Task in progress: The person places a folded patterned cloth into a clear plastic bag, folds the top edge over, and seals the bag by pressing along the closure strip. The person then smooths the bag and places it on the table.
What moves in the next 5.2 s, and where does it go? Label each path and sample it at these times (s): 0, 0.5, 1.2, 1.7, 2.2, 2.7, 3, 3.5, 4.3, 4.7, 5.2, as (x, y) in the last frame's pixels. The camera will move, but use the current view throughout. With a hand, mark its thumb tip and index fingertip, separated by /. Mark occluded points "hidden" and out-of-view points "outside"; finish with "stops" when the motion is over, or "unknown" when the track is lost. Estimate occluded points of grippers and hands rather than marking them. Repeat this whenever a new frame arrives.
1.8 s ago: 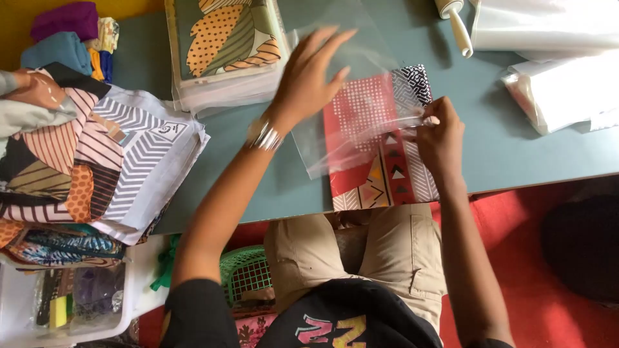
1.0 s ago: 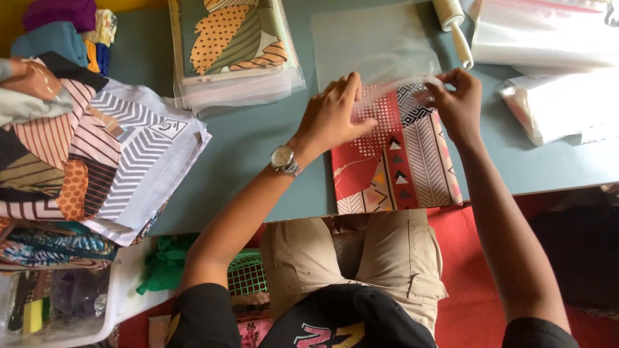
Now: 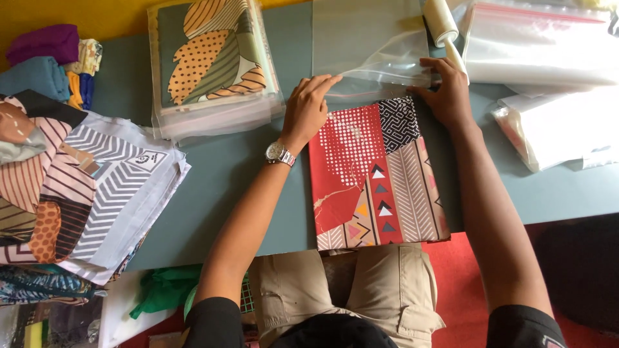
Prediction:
folded red patterned cloth: (375, 174) (375, 174) (373, 175) (374, 173) (373, 170) (381, 168) (370, 175) (371, 173) (378, 165) (382, 163) (390, 153)
clear plastic zip bag: (370, 46) (362, 50) (354, 48) (354, 42) (350, 41) (340, 41) (338, 41) (337, 42) (337, 47) (329, 50) (325, 48)
left hand: (317, 99)/(338, 75) (324, 103)/(337, 83) (327, 104)/(339, 89) (329, 106)/(340, 93) (329, 110)/(340, 99) (328, 113)/(338, 97) (327, 112)/(344, 93) (325, 112)/(341, 90) (326, 111)/(347, 92) (319, 110)/(342, 87) (318, 111)/(339, 94)
right hand: (408, 91)/(419, 62) (410, 90)/(433, 57) (402, 114)/(415, 106) (395, 108)/(397, 99) (390, 104)/(389, 95) (398, 103)/(403, 93) (385, 105)/(387, 94) (394, 108)/(390, 98) (383, 103)/(385, 95) (388, 99)/(386, 93) (394, 90)/(395, 80)

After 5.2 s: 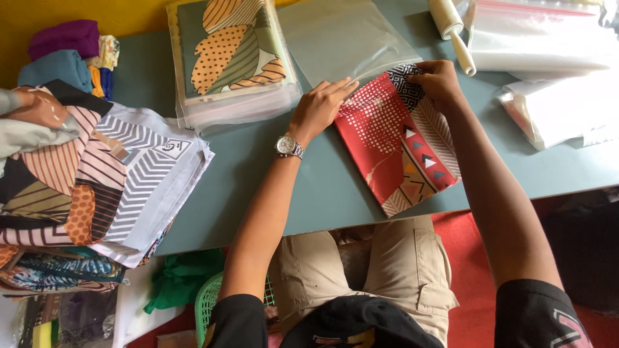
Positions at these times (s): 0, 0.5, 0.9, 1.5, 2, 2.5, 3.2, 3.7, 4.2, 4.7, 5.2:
clear plastic zip bag: (343, 39) (344, 41) (350, 49) (343, 51) (345, 50) (347, 50) (348, 46) (349, 46) (348, 44) stops
left hand: (335, 99)/(356, 82) (334, 103)/(352, 87) (338, 104)/(344, 97) (328, 99)/(337, 97) (333, 106)/(341, 90) (334, 101)/(339, 87) (327, 103)/(332, 96) (345, 98)/(346, 85) (383, 63)/(392, 55) (384, 65)/(392, 74) (382, 66)/(392, 63)
right hand: (405, 79)/(405, 70) (409, 79)/(405, 73) (345, 135)/(356, 108) (355, 111)/(348, 108) (342, 113)/(341, 106) (337, 109)/(344, 100) (328, 125)/(331, 99) (417, 79)/(431, 77) (407, 75)/(418, 69) (404, 66)/(411, 72) (404, 69)/(408, 66)

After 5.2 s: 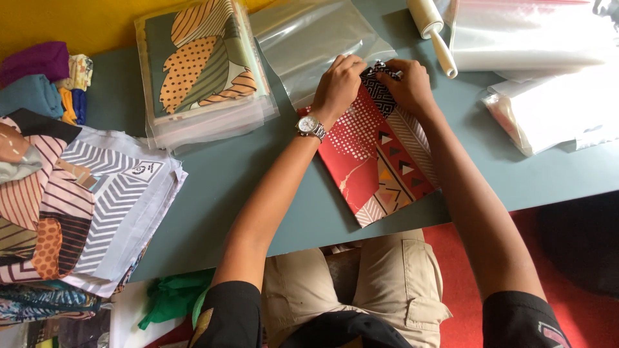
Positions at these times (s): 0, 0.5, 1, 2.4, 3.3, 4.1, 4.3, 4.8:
clear plastic zip bag: (317, 46) (319, 49) (328, 45) (332, 47) (314, 51) stops
left hand: (353, 71)/(364, 67) (354, 76)/(367, 60) (351, 71)/(371, 59) (298, 100)/(305, 82) (301, 109)/(303, 106) (306, 104)/(300, 100) (298, 102)/(300, 109) (295, 106)/(310, 94)
right hand: (376, 73)/(382, 70) (371, 71)/(377, 70) (380, 64)/(399, 77) (394, 65)/(413, 40) (393, 69)/(402, 63) (320, 106)/(318, 96) (334, 104)/(331, 82) (321, 110)/(313, 91)

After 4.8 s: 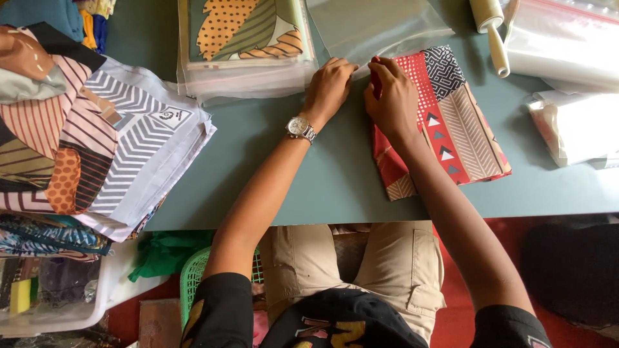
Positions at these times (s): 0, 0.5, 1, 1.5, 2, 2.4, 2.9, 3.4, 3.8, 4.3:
folded red patterned cloth: (433, 122) (430, 121) (430, 119) (432, 117) (420, 122) (418, 125) (422, 127) (418, 138) (409, 145) (416, 145)
clear plastic zip bag: (373, 23) (377, 28) (377, 29) (379, 26) (379, 14) (373, 16) (385, 18) (390, 21) (396, 29) (396, 31)
left hand: (341, 77)/(359, 67) (354, 78)/(363, 60) (349, 79)/(354, 82) (348, 86)/(354, 85) (392, 57)/(389, 55) (407, 51)/(428, 47) (413, 54)/(422, 60) (420, 65)/(431, 61) (419, 74)/(437, 69) (418, 83)/(439, 77)
right hand: (373, 85)/(370, 64) (362, 101)/(366, 69) (353, 100)/(355, 75) (364, 93)/(376, 89) (429, 57)/(451, 73) (435, 58)/(445, 63) (439, 58)/(445, 53) (440, 69)/(452, 84) (436, 81)/(444, 80) (451, 78)/(473, 76)

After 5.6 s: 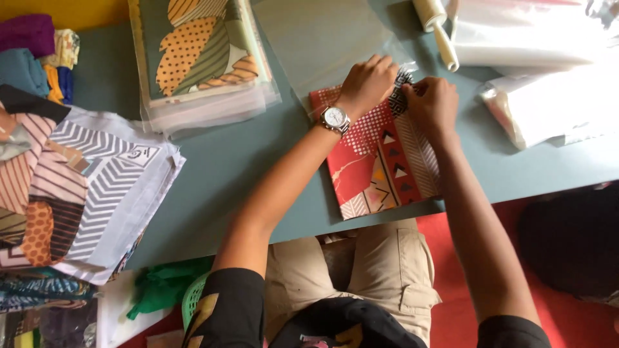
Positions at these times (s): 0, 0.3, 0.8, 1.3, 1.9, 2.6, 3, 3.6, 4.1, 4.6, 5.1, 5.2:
folded red patterned cloth: (381, 141) (382, 140) (385, 134) (387, 131) (389, 127) (392, 129) (393, 128) (390, 126) (390, 127) (390, 126) (389, 128) (386, 130)
clear plastic zip bag: (331, 46) (336, 48) (335, 45) (335, 43) (351, 42) (367, 46) (365, 46) (367, 43) (367, 41) (363, 46) (360, 46) (356, 47)
left hand: (388, 75)/(387, 79) (389, 74)/(385, 86) (386, 70)/(388, 85) (391, 64)/(392, 78) (397, 63)/(401, 68) (406, 69)/(408, 66) (404, 66)/(400, 74) (404, 69)/(405, 76) (335, 79)/(338, 70) (331, 90)/(308, 99) (329, 87)/(314, 80) (328, 85)/(326, 80)
right hand: (403, 86)/(413, 95) (405, 80)/(414, 92) (407, 80)/(413, 90) (408, 80)/(411, 81) (410, 70)/(413, 69) (415, 71)/(416, 75) (419, 80)/(423, 92) (417, 77)/(433, 55) (418, 72)/(421, 67) (412, 69)/(423, 64) (411, 73)/(418, 79) (410, 75)/(415, 78)

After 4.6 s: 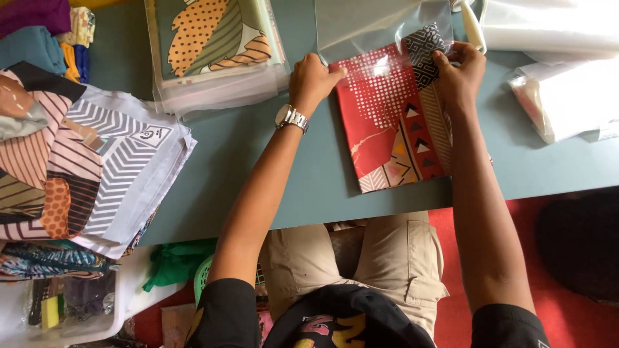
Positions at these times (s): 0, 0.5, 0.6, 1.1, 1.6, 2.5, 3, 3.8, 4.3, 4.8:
folded red patterned cloth: (406, 111) (405, 113) (402, 115) (393, 115) (391, 118) (390, 126) (389, 121) (387, 124) (387, 128) (389, 130)
clear plastic zip bag: (382, 24) (379, 24) (375, 25) (385, 22) (381, 20) (374, 21) (381, 16) (375, 14) (393, 8) outside
left hand: (346, 72)/(322, 80) (344, 68)/(328, 60) (342, 65)/(341, 60) (333, 59)/(318, 38) (332, 61)/(314, 39) (333, 68)/(322, 40) (336, 65)/(333, 62) (331, 73)/(314, 53) (418, 70)/(448, 28) (412, 14)/(423, 24)
right hand: (435, 50)/(447, 45) (433, 54)/(440, 60) (432, 56)/(438, 59) (434, 60)/(436, 53) (433, 61)/(442, 44) (432, 66)/(450, 44) (432, 66)/(433, 48) (418, 69)/(422, 60) (418, 76)/(420, 68) (414, 78)/(422, 71)

